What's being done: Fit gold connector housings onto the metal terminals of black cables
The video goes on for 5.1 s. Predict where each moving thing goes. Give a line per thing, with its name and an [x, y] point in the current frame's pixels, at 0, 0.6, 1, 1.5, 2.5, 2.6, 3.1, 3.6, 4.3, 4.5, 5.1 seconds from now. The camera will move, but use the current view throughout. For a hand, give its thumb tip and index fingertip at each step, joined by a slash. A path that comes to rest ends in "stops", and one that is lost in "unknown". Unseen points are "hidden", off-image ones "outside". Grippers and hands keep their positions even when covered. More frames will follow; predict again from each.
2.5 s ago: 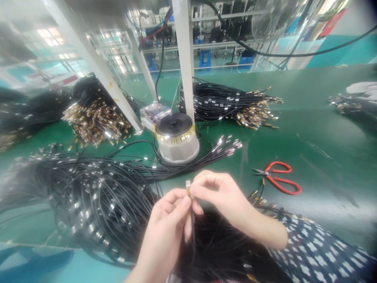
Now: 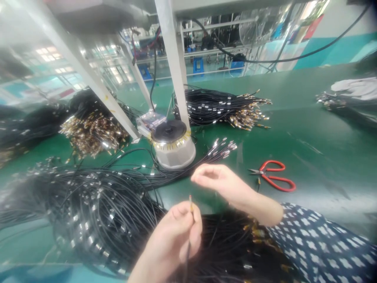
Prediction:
red-handled scissors: [272, 175] [272, 175] [272, 175] [272, 175] [272, 175] [272, 175] [272, 175] [269, 174] [298, 206] [297, 223] [278, 227]
small bunch of black cables: [193, 166] [193, 166] [207, 163] [197, 146] [164, 193] [163, 195] [193, 199] [200, 200] [208, 213] [212, 222] [215, 233]
left hand: [199, 211]/[200, 223] [199, 184]/[204, 175] [206, 173]/[205, 164] [200, 152]/[200, 154] [180, 194]/[183, 209] [183, 194]/[182, 208] [221, 209]/[215, 206] [225, 212]/[222, 209] [230, 221]/[231, 222] [231, 226]/[233, 232] [230, 235]/[231, 244]
right hand: [193, 180]/[195, 184] [234, 170]/[232, 174] [240, 178]/[237, 183] [244, 169]/[243, 176] [188, 182]/[193, 189] [189, 187]/[193, 192] [229, 181]/[227, 182] [280, 178]/[269, 176] [304, 205]/[271, 214] [282, 239]/[289, 228] [266, 230]/[292, 224]

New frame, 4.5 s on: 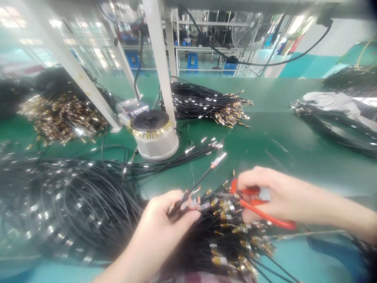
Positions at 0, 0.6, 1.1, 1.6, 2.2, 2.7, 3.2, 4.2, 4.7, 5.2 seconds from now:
red-handled scissors: [252, 204] [238, 209] [237, 209] [237, 211] [243, 168] [240, 165] stops
small bunch of black cables: [180, 206] [183, 216] [181, 218] [179, 219] [150, 195] [134, 197] [142, 195] [134, 192] [136, 191] [141, 188]
small gold connector wrap: hidden hidden hidden hidden hidden [174, 183] [169, 187] [166, 185] [162, 186] [167, 186]
left hand: [199, 210]/[199, 215] [198, 219]/[198, 226] [196, 219]/[197, 226] [193, 218]/[195, 226] [179, 194]/[176, 195] [169, 191]/[165, 191] [172, 189]/[166, 188] [165, 184]/[164, 189] [170, 190]/[162, 197] [171, 187]/[170, 194]
right hand: [239, 218]/[247, 210] [229, 213]/[250, 206] [232, 213]/[252, 211] [228, 223]/[252, 211] [248, 165]/[248, 161] [171, 189]/[180, 179] [166, 185]/[179, 180] [165, 182]/[178, 179] [163, 182]/[182, 174] [167, 179]/[184, 175]

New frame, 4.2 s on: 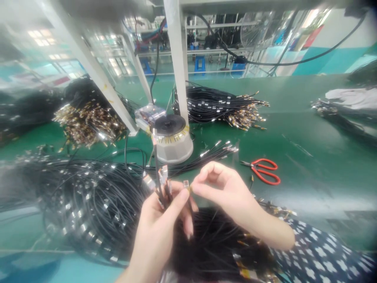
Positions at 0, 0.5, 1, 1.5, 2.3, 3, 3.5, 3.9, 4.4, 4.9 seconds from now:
small bunch of black cables: [164, 196] [165, 195] [168, 192] [172, 196] [174, 189] [169, 188] [142, 186] [143, 184] [145, 183] [148, 191]
small gold connector wrap: [189, 189] [185, 190] [190, 190] [189, 198] [226, 240] hidden hidden hidden hidden hidden
small gold connector wrap: hidden hidden hidden hidden hidden hidden hidden hidden [187, 126] [177, 178]
left hand: [190, 189]/[188, 194] [194, 194]/[186, 202] [195, 191]/[193, 198] [199, 205]/[196, 213] [197, 189]/[198, 196] [191, 186]/[188, 191] [163, 185]/[158, 185] unknown
right hand: [191, 187]/[202, 184] [189, 186]/[206, 179] [192, 184]/[207, 180] [190, 199]/[204, 179] [185, 184]/[192, 185] [199, 237]/[198, 238] [191, 138]/[188, 139] [184, 126]/[186, 131] [184, 129]/[186, 126] [176, 182]/[184, 186]

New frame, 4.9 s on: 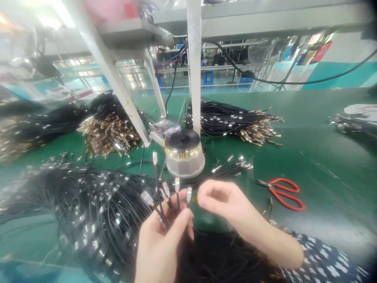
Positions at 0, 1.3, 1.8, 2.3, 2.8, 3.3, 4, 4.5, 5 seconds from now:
small bunch of black cables: [167, 211] [168, 221] [169, 215] [171, 212] [171, 213] [170, 214] [180, 209] [185, 208] [193, 211]
small gold connector wrap: [196, 199] [194, 207] [191, 204] [193, 205] [192, 203] [191, 203] [197, 205] [201, 207] [211, 215]
left hand: [193, 205]/[185, 193] [193, 216]/[186, 202] [194, 213]/[189, 216] [197, 210]/[193, 220] [196, 209]/[192, 213] [194, 208]/[193, 216] [197, 216]/[195, 227] [204, 209]/[209, 219] [215, 213]/[215, 223]
right hand: [196, 204]/[203, 208] [195, 206]/[203, 210] [197, 206]/[199, 212] [197, 202]/[200, 209] [196, 203]/[199, 207] [196, 202]/[200, 209] [190, 213]/[192, 207] [208, 193]/[200, 201] [209, 227]/[208, 219]

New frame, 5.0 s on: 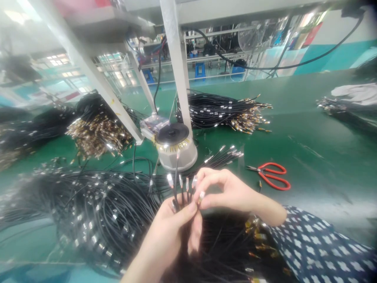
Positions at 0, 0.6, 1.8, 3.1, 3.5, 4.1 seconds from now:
small bunch of black cables: [181, 200] [187, 201] [187, 206] [185, 205] [183, 205] [180, 202]
small gold connector wrap: [199, 201] [233, 233] hidden hidden hidden hidden
small gold connector wrap: hidden hidden [210, 197] [204, 198] [199, 195] [196, 196]
left hand: [202, 198]/[202, 208] [209, 201]/[209, 213] [209, 203]/[201, 193] [206, 204]/[200, 194] [205, 203]/[197, 201] [199, 201]/[198, 212]
right hand: [196, 212]/[194, 205] [202, 183]/[201, 183] [211, 198]/[216, 186] [207, 197]/[214, 189] [204, 195]/[210, 189] [200, 196]/[208, 179]

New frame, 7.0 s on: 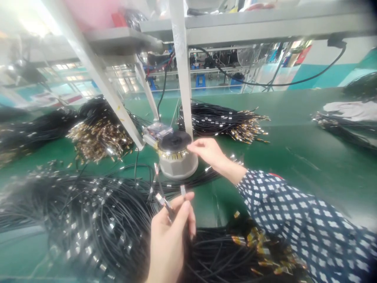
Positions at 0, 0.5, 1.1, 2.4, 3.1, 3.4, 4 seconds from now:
small bunch of black cables: [169, 208] [171, 208] [180, 217] stops
small gold connector wrap: [188, 148] [189, 147] [203, 201] [200, 201] stops
left hand: [192, 200]/[192, 195] [193, 201]/[193, 193] [200, 210]/[195, 195] stops
right hand: [188, 146]/[190, 149] [187, 157]/[190, 151] [201, 204]/[208, 205] stops

